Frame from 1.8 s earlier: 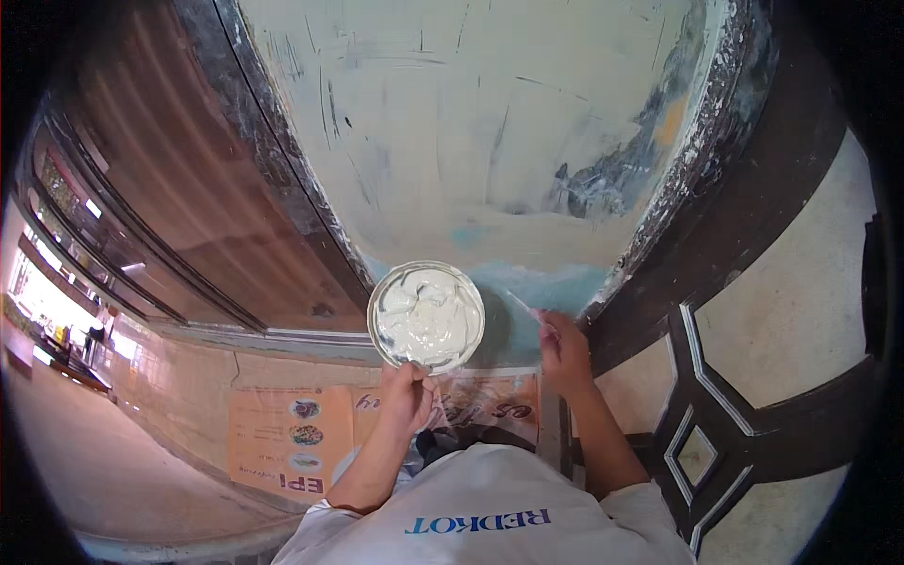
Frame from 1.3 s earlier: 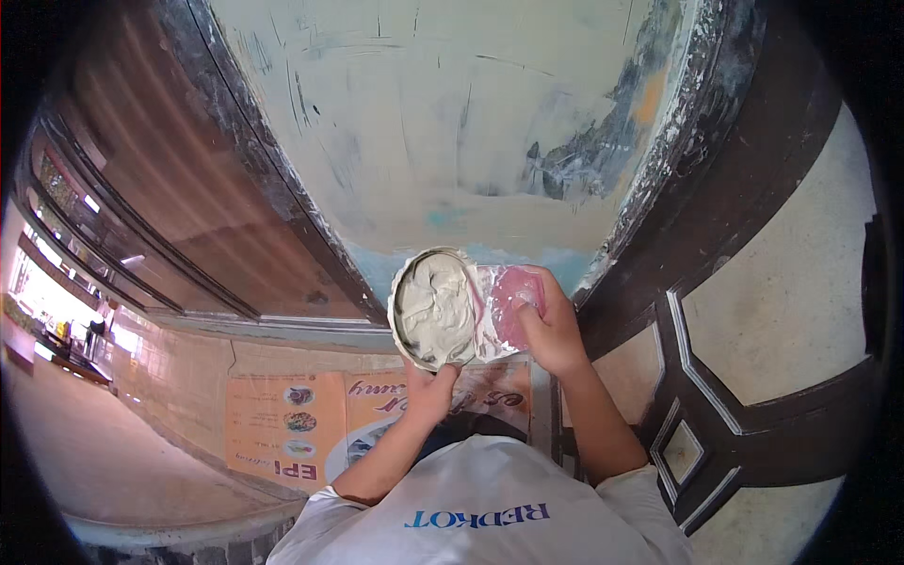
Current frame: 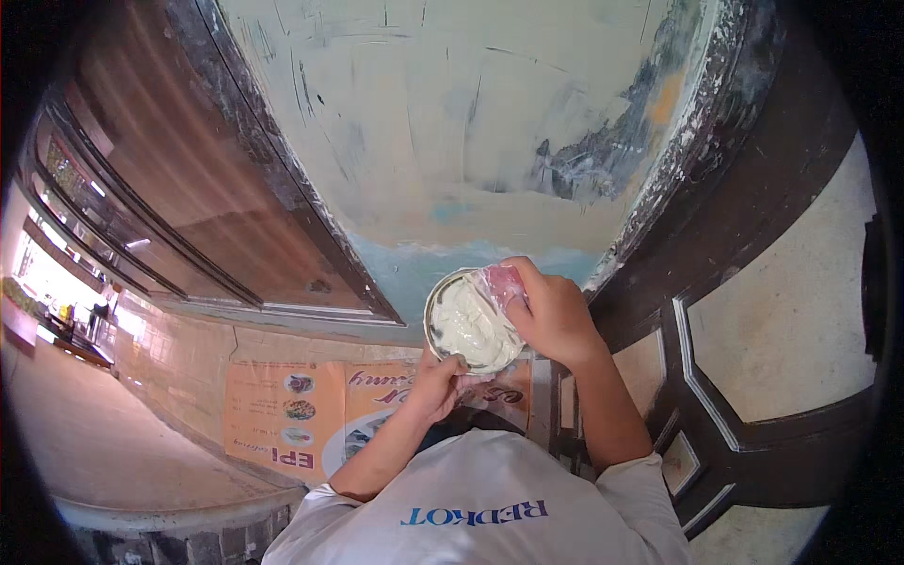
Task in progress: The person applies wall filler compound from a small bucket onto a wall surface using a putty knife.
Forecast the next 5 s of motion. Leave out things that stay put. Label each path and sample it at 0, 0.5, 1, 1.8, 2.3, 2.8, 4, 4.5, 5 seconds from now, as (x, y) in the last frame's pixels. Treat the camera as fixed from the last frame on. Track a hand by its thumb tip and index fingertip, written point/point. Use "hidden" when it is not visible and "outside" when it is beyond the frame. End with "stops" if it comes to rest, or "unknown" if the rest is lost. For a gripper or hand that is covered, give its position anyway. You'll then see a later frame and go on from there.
round metal lid with white filler: (473, 321) (472, 322) (477, 328) (462, 328) (468, 326) (449, 309) (457, 309) (438, 301) (434, 296)
pink plastic putty scraper: (503, 291) (491, 299) (488, 301) (468, 313) (485, 300) (469, 283) (519, 274) (497, 300) (490, 318)
left hand: (463, 366)/(460, 321) (466, 361)/(467, 324) (465, 366)/(466, 326) (453, 371)/(456, 330) (452, 372)/(460, 332) (428, 359)/(431, 318) (432, 350)/(453, 318) (411, 339)/(434, 305) (405, 335)/(434, 302)
right hand: (512, 299)/(509, 270) (508, 298)/(504, 274) (503, 304)/(496, 277) (488, 318)/(476, 290) (497, 307)/(491, 273) (477, 291)/(475, 263) (536, 284)/(545, 262) (536, 326)/(523, 308) (517, 353)/(509, 331)

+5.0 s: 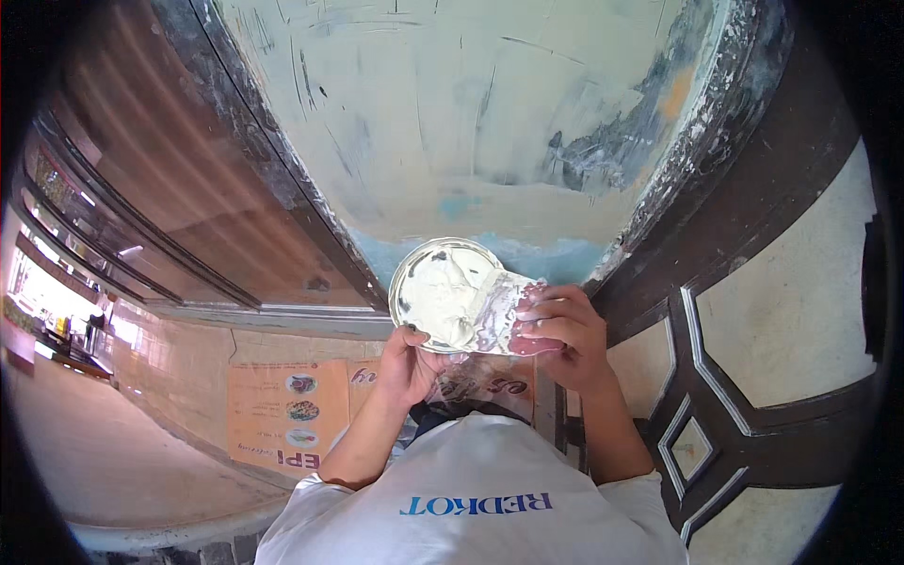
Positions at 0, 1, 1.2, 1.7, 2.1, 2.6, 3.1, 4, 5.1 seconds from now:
round metal lid with white filler: (446, 294) (450, 301) (451, 304) (463, 315) (459, 317) (439, 314) (441, 311) (437, 315) (376, 297)
pink plastic putty scraper: (508, 315) (542, 267) (566, 251) (552, 249) (517, 272) (527, 306) (551, 248) (557, 275) (502, 294)
left hand: (419, 335)/(445, 300) (422, 345)/(432, 304) (421, 346)/(435, 308) (426, 352)/(447, 317) (420, 352)/(445, 317) (404, 347)/(428, 312) (416, 350)/(422, 316) (420, 359)/(426, 323) (357, 346)/(364, 302)
right hand: (536, 349)/(528, 327) (560, 286)/(558, 272) (590, 256)/(592, 244) (569, 229)/(558, 213) (534, 242)/(523, 230) (533, 272)/(528, 266) (587, 245)/(574, 242) (592, 281)/(576, 270) (517, 271)/(501, 265)

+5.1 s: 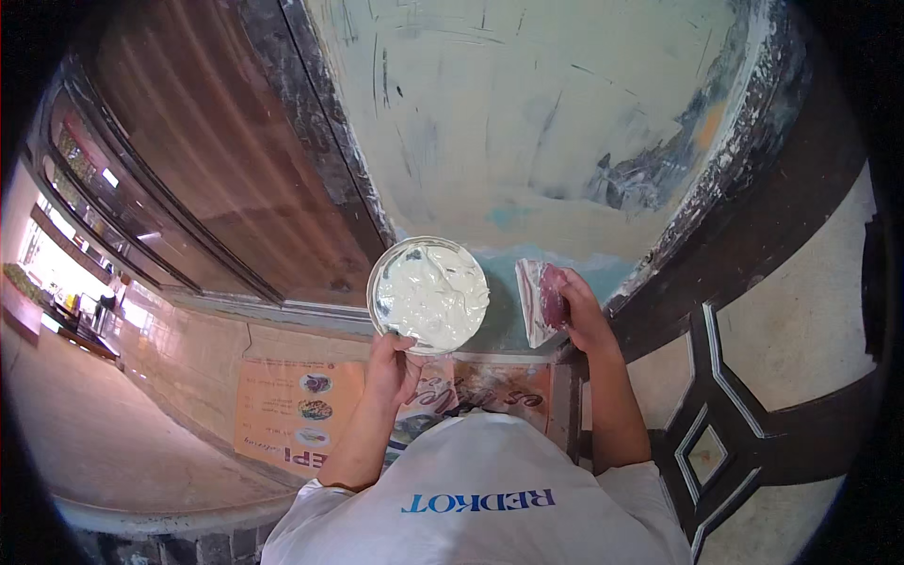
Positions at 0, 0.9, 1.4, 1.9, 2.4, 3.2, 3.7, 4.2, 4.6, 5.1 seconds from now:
round metal lid with white filler: (427, 295) (374, 278) (403, 293) (414, 304) (397, 290) (401, 303) (404, 285) (420, 296) (456, 314) (499, 331)
pink plastic putty scraper: (542, 301) (447, 324) (458, 291) (422, 264) (443, 272) (484, 276) (496, 305) (519, 315) (535, 311) (567, 300)
left hand: (406, 340)/(412, 299) (389, 328)/(373, 298) (401, 347)/(389, 308) (388, 344)/(392, 305) (364, 316)/(393, 291) (355, 319)/(395, 296) (386, 324)/(401, 291) (426, 351)/(416, 312) (466, 374)/(471, 353) (493, 385)/(481, 345)
right hand: (558, 279)/(543, 273) (467, 302)/(446, 292) (479, 265)/(466, 256) (443, 268)/(433, 244) (458, 311)/(440, 291) (506, 279)/(507, 266) (516, 309)/(517, 290) (543, 310)/(543, 276) (558, 306)/(558, 268) (592, 306)/(589, 276)

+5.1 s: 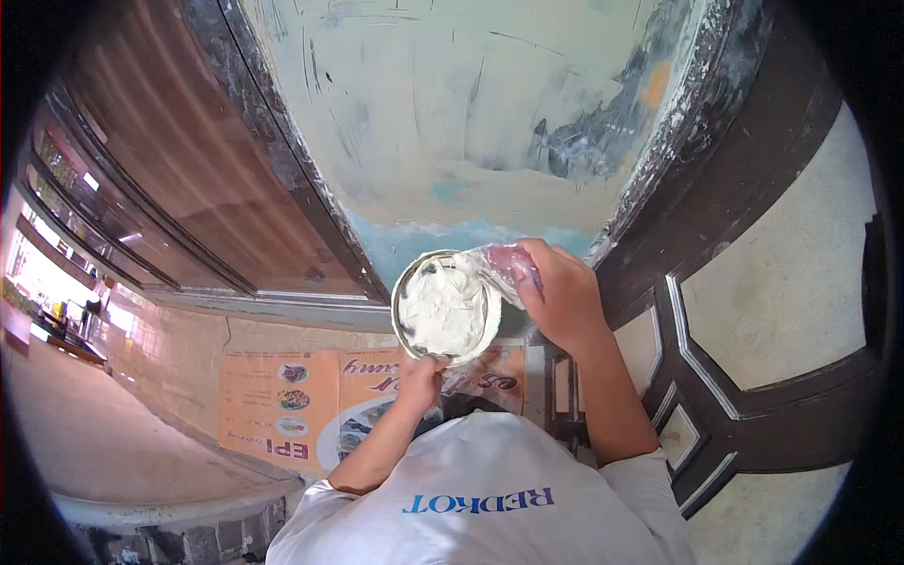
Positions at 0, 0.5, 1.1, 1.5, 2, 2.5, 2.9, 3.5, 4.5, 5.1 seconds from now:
round metal lid with white filler: (445, 307) (411, 298) (366, 282) (353, 269) (345, 269) (328, 282) (342, 277) (346, 282) (343, 289) (346, 271)
pink plastic putty scraper: (501, 270) (491, 284) (457, 274) (459, 288) (587, 207) (571, 189) (572, 151) (592, 141) (566, 197) (608, 212)
left hand: (439, 362)/(428, 322) (406, 348)/(394, 316) (350, 313)/(365, 280) (335, 301)/(352, 271) (325, 299)/(342, 269) (310, 310)/(323, 285) (323, 307)/(336, 280) (327, 312)/(340, 286) (325, 315)/(337, 292) (324, 299)/(338, 276)
right hand: (530, 275)/(525, 244) (525, 289)/(516, 278) (484, 293)/(474, 279) (479, 278)/(472, 266) (581, 231)/(586, 210) (550, 208)/(551, 190) (560, 190)/(554, 163) (581, 182)/(582, 158) (549, 213)/(570, 193) (582, 225)/(598, 207)

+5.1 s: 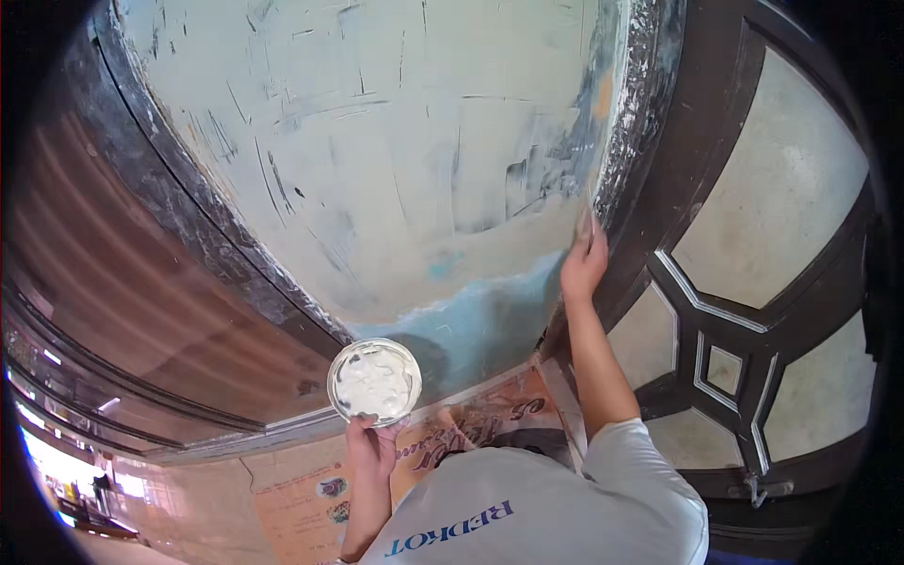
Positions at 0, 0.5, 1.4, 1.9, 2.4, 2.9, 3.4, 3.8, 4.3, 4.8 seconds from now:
round metal lid with white filler: (374, 381) (381, 385) (420, 384) (454, 359) (496, 348) (466, 356) (441, 369) (437, 378) (421, 381) (395, 376)
pink plastic putty scraper: (589, 223) (552, 198) (505, 265) (544, 278) (539, 291) (556, 297) (550, 356) (511, 344) (467, 333) (483, 363)
left hand: (368, 419)/(367, 389) (376, 419)/(375, 391) (417, 419)/(413, 389) (453, 400)/(443, 373) (502, 384)/(489, 357) (488, 402)/(453, 376) (480, 410)/(459, 390) (470, 422)/(455, 400) (438, 430)/(402, 396) (406, 422)/(378, 390)
right hand: (571, 245)/(579, 223) (550, 237)/(548, 207) (515, 290)/(498, 276) (562, 278)/(552, 268) (560, 302)/(547, 287) (577, 292)/(566, 283) (562, 327)/(538, 312) (524, 317)/(502, 301) (485, 314)/(466, 285) (496, 339)/(480, 324)

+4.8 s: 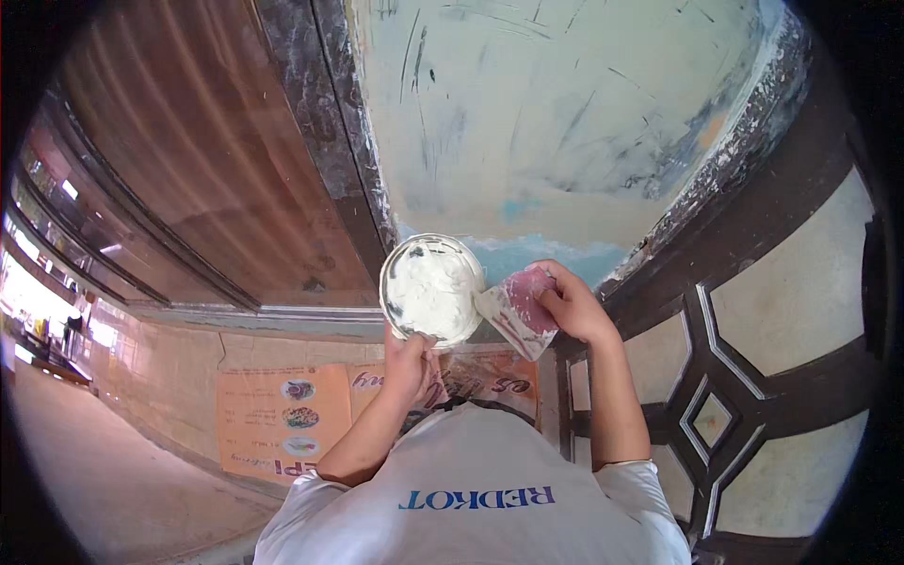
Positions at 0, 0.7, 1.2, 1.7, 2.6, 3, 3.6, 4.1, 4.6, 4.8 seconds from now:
round metal lid with white filler: (432, 290) (432, 284) (434, 289) (447, 280) (468, 287) (455, 291) (456, 294) (443, 301) stops
pink plastic putty scraper: (520, 309) (552, 292) (664, 191) (647, 201) (627, 228) (654, 188) (629, 165) (645, 183) (580, 246) (618, 159)
left hand: (427, 337)/(409, 298) (415, 320)/(424, 287) (414, 323)/(420, 293) (434, 316)/(432, 287) (451, 321)/(452, 294) (439, 326)/(438, 297) (440, 333)/(440, 300) (425, 337)/(426, 306) stops
right hand: (541, 291)/(531, 273) (576, 291)/(570, 279) (661, 221)/(663, 196) (638, 231)/(635, 207) (611, 251)/(610, 228) (638, 222)/(637, 198) (622, 204)/(616, 176) (627, 215)/(628, 189) (578, 272)/(573, 253) (606, 198)/(598, 171)

